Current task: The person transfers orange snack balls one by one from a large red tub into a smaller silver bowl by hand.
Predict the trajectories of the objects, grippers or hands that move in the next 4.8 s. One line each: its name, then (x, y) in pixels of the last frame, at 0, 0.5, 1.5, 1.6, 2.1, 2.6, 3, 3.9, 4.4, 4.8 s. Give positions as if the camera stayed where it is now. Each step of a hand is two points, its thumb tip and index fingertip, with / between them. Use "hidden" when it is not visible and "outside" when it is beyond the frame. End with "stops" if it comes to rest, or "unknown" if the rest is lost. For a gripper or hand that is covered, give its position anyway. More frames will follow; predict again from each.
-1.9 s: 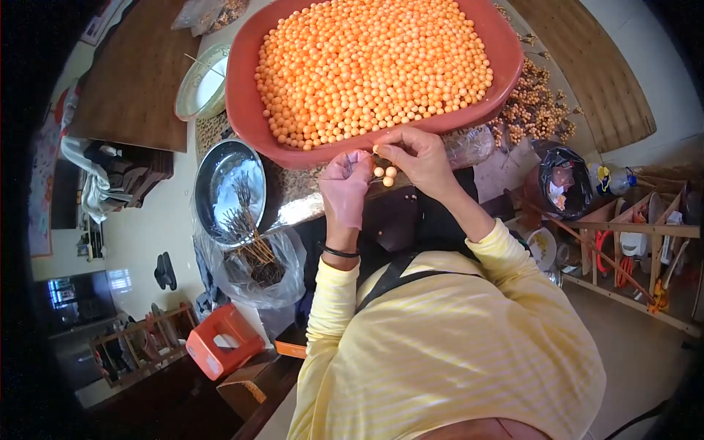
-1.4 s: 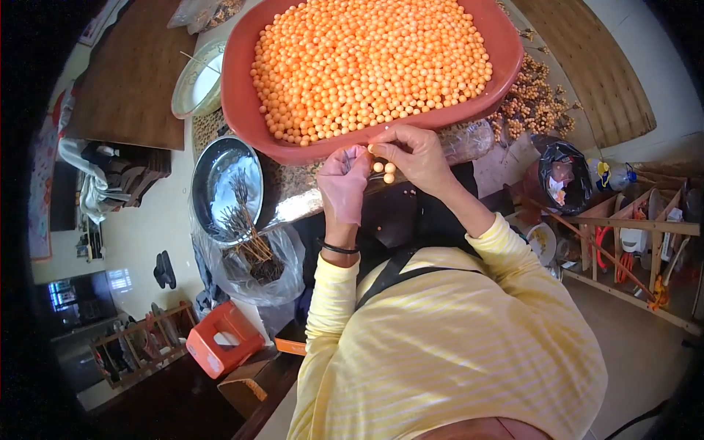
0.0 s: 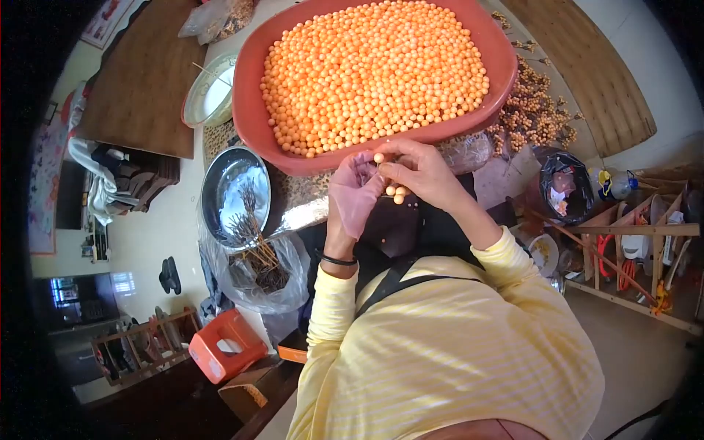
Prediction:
brown branched stem with orange berries: (385, 184) (383, 191) (374, 169) (376, 170) (379, 172) (380, 171) (381, 176) stops
orange ball: (380, 157) (381, 160) (362, 147) (364, 147) (373, 154) (376, 150) (386, 161) (388, 168) stops
left hand: (384, 174)/(377, 158) (381, 179)/(378, 161) (369, 160)/(365, 155) (370, 162)/(366, 156) (370, 175)/(369, 168) (364, 168)/(364, 161) (369, 168)/(368, 162) stops
right hand: (385, 168)/(380, 160) (386, 168)/(381, 164) (385, 173)/(379, 158) (382, 174)/(377, 161) (390, 174)/(384, 165) (393, 169)/(389, 160) (403, 158)/(396, 147) (378, 98)/(378, 92) (388, 101)/(391, 99) (379, 109)/(380, 106)

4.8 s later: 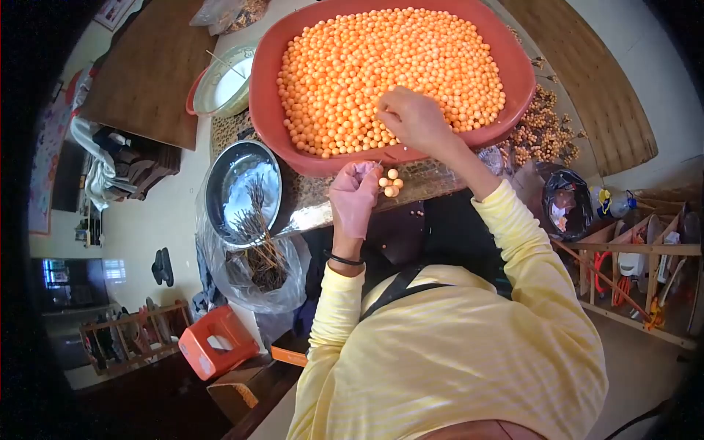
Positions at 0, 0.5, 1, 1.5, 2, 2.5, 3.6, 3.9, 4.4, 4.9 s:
orange ball: (378, 111) (397, 147) (384, 163) (379, 168) (378, 165) (378, 168) hidden hidden hidden hidden
orange ball: hidden hidden hidden hidden hidden hidden hidden (396, 104) (381, 164) (382, 168)
left hand: (375, 170)/(376, 169) (373, 170)/(375, 166) (374, 173)/(375, 170) (371, 175)/(371, 171) (372, 171)/(371, 166) (363, 180)/(364, 175) (376, 176)/(378, 177) (376, 175)/(378, 175) unknown
right hand: (387, 114)/(389, 111) (405, 149)/(401, 150) (391, 163)/(387, 166) (386, 167)/(382, 171) (385, 167)/(381, 170) (385, 171)/(382, 173) (378, 83)/(379, 78) (403, 108)/(401, 109) (388, 165)/(383, 166) (386, 167)/(387, 171)

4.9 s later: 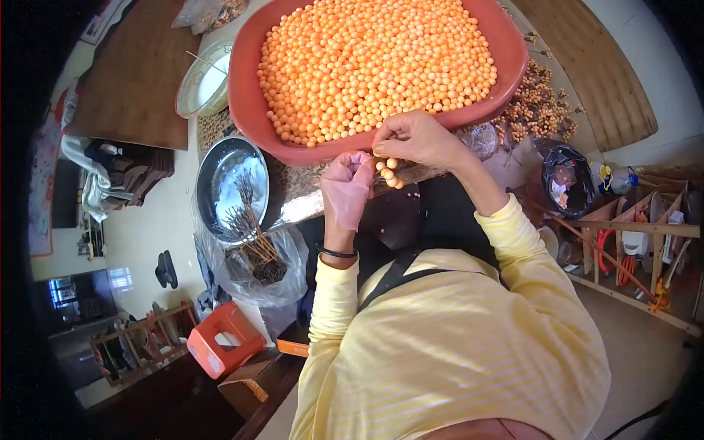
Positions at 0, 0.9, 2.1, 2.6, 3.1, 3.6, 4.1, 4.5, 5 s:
brown branched stem with orange berries: (382, 172) (383, 172) (354, 145) (362, 131) (364, 131) (363, 132) (358, 133) stops
left hand: (369, 162)/(370, 161) (369, 162)/(370, 161) (344, 135)/(351, 123) (355, 137)/(359, 126) (357, 139)/(361, 127) (356, 138)/(363, 126) (355, 142)/(360, 131) stops
right hand: (380, 151)/(381, 154) (377, 153)/(381, 159) (383, 182)/(379, 186) (380, 177)/(378, 183) (379, 175)/(376, 182) (379, 177)/(378, 186) (378, 179)/(381, 190) (377, 182)/(375, 189) (388, 150)/(382, 151)

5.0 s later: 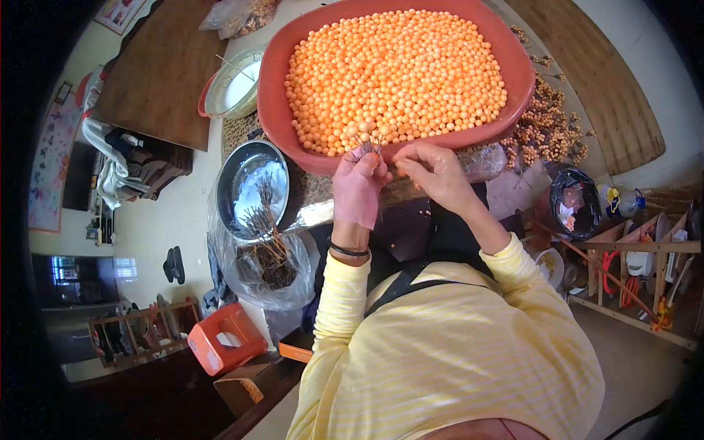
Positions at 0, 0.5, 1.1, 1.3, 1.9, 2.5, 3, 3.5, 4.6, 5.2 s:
left hand: (373, 155)/(373, 148) (376, 156)/(377, 150) (375, 155)/(378, 150) (374, 154)/(377, 150) (374, 157)/(375, 155) (379, 160)/(383, 161) (373, 156)/(379, 155) (375, 158)/(378, 155) (378, 162)/(384, 162) (372, 164)/(381, 161)
right hand: (404, 167)/(398, 167) (394, 150)/(388, 140) (400, 144)/(395, 145) (401, 148)/(395, 146) (403, 151)/(393, 148) (400, 161)/(390, 152) (401, 157)/(394, 149) (403, 156)/(394, 145) (391, 157)/(388, 152) (391, 164)/(388, 157)

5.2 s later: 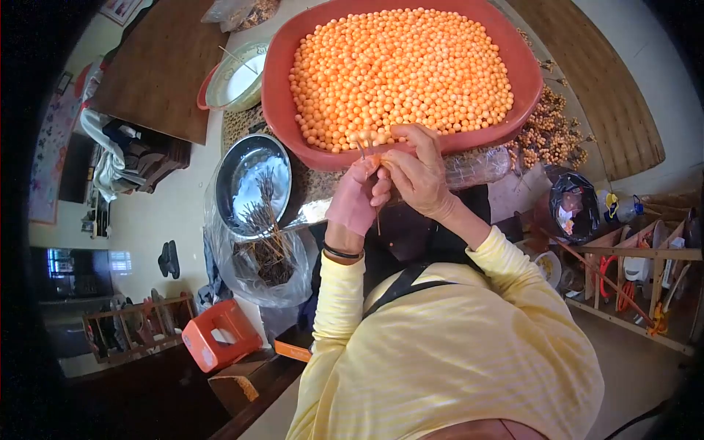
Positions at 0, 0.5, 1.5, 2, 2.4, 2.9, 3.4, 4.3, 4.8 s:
brown branched stem with orange berries: (368, 148) (344, 152) (351, 151) (352, 153) (351, 153) (350, 153) (348, 153) stops
orange ball: hidden hidden (404, 117) (377, 143) (376, 142) (378, 140) (377, 144) (373, 145) (368, 147)
left hand: (370, 161)/(380, 159) (359, 155)/(364, 155) (364, 152)/(367, 150) (367, 151)/(369, 149) (366, 151)/(369, 149) (364, 150)/(370, 151) (362, 149)/(369, 152) stops
right hand: (390, 162)/(387, 155) (385, 124)/(386, 119) (409, 123)/(407, 119) (387, 146)/(384, 144) (387, 147)/(385, 145) (385, 146)/(386, 143) (383, 150)/(385, 145) (380, 153)/(381, 147) (374, 154)/(376, 149)

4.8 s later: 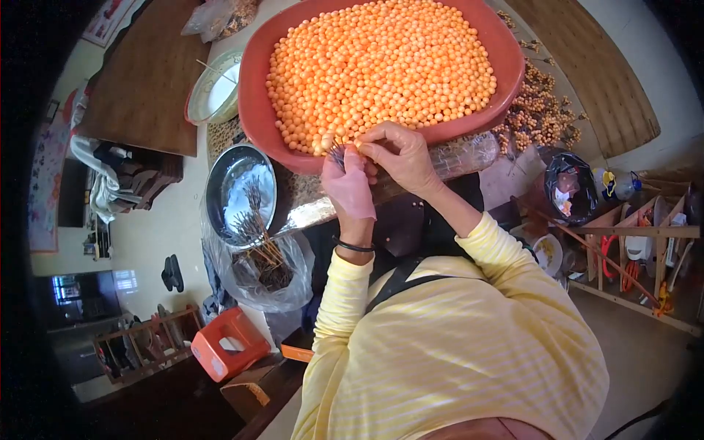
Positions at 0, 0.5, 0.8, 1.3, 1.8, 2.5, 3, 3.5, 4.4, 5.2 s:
brown branched stem with orange berries: (336, 154) (341, 150) (349, 150) (336, 150) (440, 53) hidden hidden hidden hidden hidden
bare brown branched stem: (256, 208) (256, 208) (256, 208) (256, 208) (256, 208) (256, 208) (256, 208) (305, 190) (337, 141) (356, 156)
left hand: (349, 149)/(355, 148) (355, 149)/(357, 148) (362, 151)/(367, 147) (356, 149)/(360, 138) (388, 154)/(388, 139) (425, 188)/(430, 171) (426, 211)/(434, 207) (428, 207)/(437, 208) (395, 202)/(401, 191) (351, 146)/(354, 134)
right hand: (365, 150)/(366, 146) (368, 146)/(367, 142) (382, 137)/(380, 133) (400, 188)/(393, 182) (466, 130)/(454, 123) (512, 113)/(502, 103) (332, 198)/(317, 195) (321, 196)/(318, 192) (369, 160)/(363, 159) (384, 182)/(375, 180)

